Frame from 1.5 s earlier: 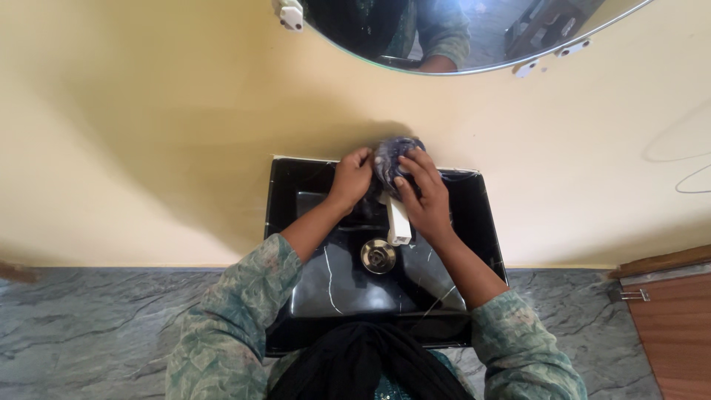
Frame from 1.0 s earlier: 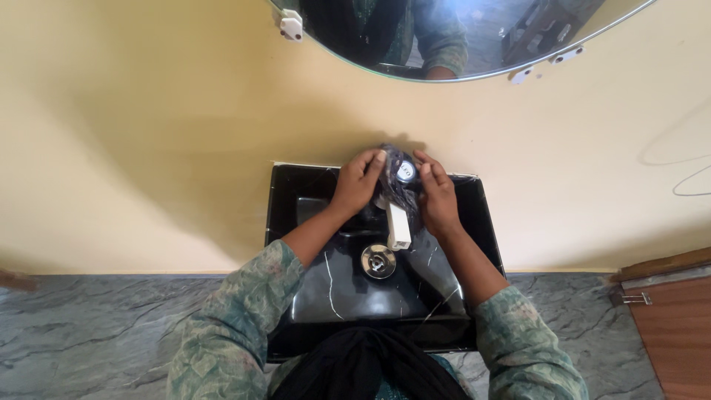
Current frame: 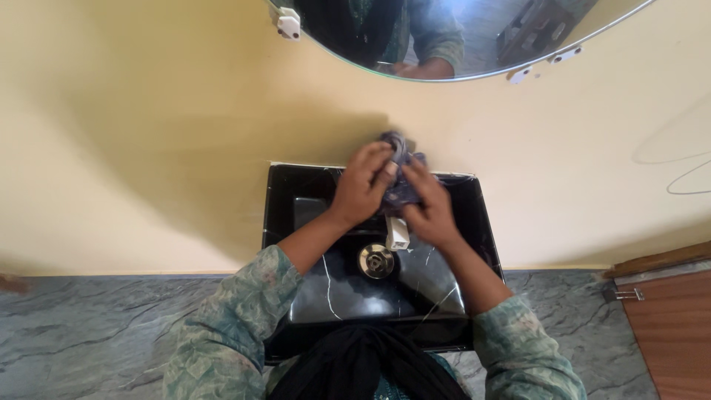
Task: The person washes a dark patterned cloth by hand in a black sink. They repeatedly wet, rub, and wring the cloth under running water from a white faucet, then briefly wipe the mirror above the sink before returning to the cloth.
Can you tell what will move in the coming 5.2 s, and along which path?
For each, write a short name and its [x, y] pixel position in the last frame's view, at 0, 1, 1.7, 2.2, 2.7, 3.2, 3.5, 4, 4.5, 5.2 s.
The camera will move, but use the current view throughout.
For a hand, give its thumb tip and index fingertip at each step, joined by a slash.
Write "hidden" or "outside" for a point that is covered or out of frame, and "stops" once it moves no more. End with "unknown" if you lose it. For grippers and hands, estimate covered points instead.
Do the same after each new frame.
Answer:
dark blue patterned cloth: [402, 176] [404, 172] [400, 176] [436, 191] [427, 180] [398, 177] [407, 170] [434, 165] [409, 172] [448, 169]
left hand: [384, 162]/[384, 148] [395, 175]/[392, 156] [371, 172]/[377, 158] [407, 200]/[406, 186] [411, 200]/[406, 168] [379, 173]/[383, 158] [385, 164]/[384, 160] [382, 159]/[382, 156] [383, 164]/[382, 157] [380, 156]/[376, 144]
right hand: [417, 193]/[415, 161] [426, 194]/[418, 163] [424, 175]/[412, 171] [463, 196]/[466, 164] [435, 205]/[458, 169] [405, 201]/[405, 168] [412, 186]/[416, 157] [448, 175]/[459, 152] [414, 185]/[415, 160] [466, 181]/[477, 158]

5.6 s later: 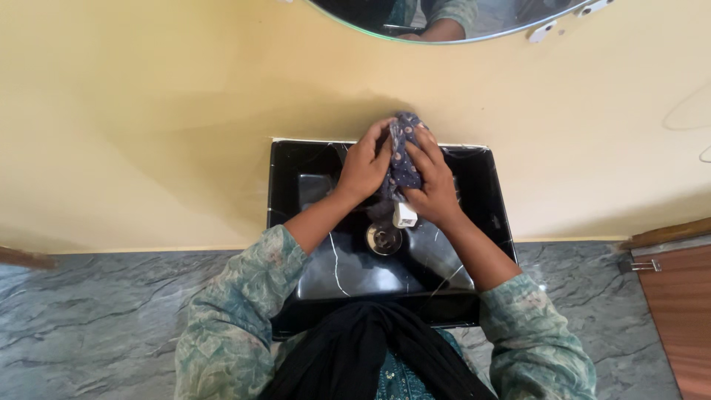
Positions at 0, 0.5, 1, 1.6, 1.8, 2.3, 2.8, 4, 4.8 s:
dark blue patterned cloth: [405, 156] [422, 149] [441, 132] [417, 144] [419, 147] [411, 144] [423, 138] [424, 148] [416, 142]
left hand: [394, 136]/[392, 117] [419, 170]/[415, 129] [387, 133]/[388, 116] [406, 144]/[398, 112] [399, 139]/[398, 119] [400, 151]/[397, 131] [422, 172]/[422, 140] [410, 153]/[405, 118] [410, 152]/[405, 122]
right hand: [405, 178]/[406, 141] [436, 150]/[422, 145] [446, 158]/[458, 126] [423, 158]/[421, 136] [420, 158]/[417, 141] [423, 174]/[423, 145] [431, 145]/[425, 134] [426, 151]/[418, 143] [431, 154]/[428, 128]

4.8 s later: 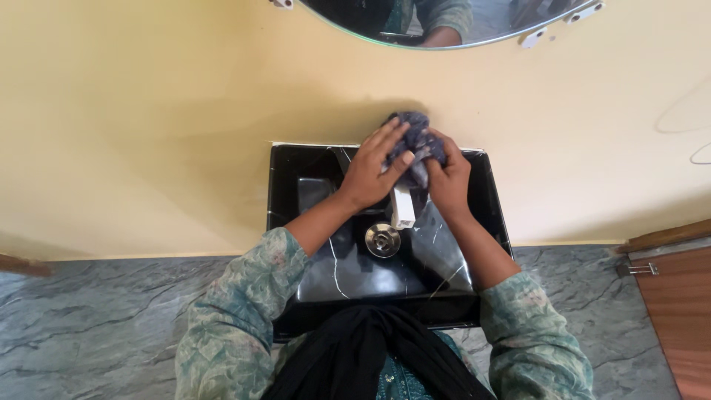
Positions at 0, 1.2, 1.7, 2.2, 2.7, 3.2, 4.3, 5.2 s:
dark blue patterned cloth: [414, 146] [405, 140] [423, 160] [403, 140] [402, 145] [412, 191] [417, 171] [410, 151]
left hand: [408, 155]/[403, 126] [403, 151]/[392, 115] [410, 157]/[401, 128] [392, 139]/[385, 117] [397, 142]/[392, 123] [406, 174]/[389, 156] [413, 179]/[392, 174] [388, 133]/[391, 127]
right hand: [429, 158]/[426, 132] [419, 172]/[414, 142] [431, 161]/[432, 139] [409, 189]/[387, 173] [406, 175]/[394, 155] [413, 196]/[436, 176] [434, 183]/[445, 168] [432, 148]/[415, 138]

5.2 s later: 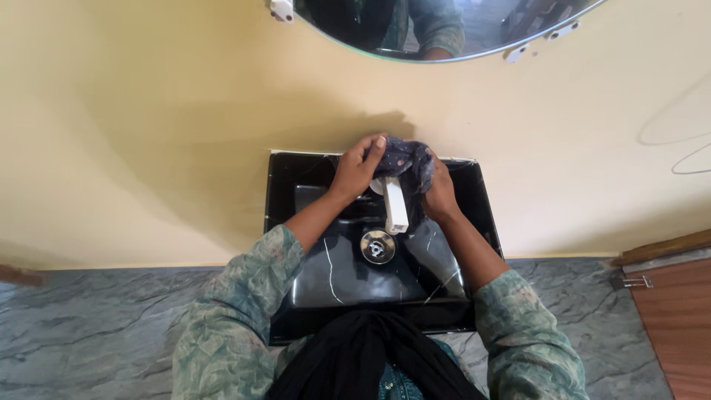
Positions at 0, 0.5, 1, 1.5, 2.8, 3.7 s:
dark blue patterned cloth: [404, 160] [425, 173] [397, 157] [404, 162] [406, 208] [400, 163]
left hand: [382, 142]/[386, 136] [415, 193]/[409, 160] [390, 150]/[383, 127] [388, 151]/[386, 125] [390, 180]/[397, 169] [389, 151]/[392, 139]
right hand: [425, 157]/[409, 147] [462, 170]/[457, 153] [410, 166]/[408, 139] [424, 157]/[421, 140] [409, 195]/[407, 177] [419, 155]/[406, 138]

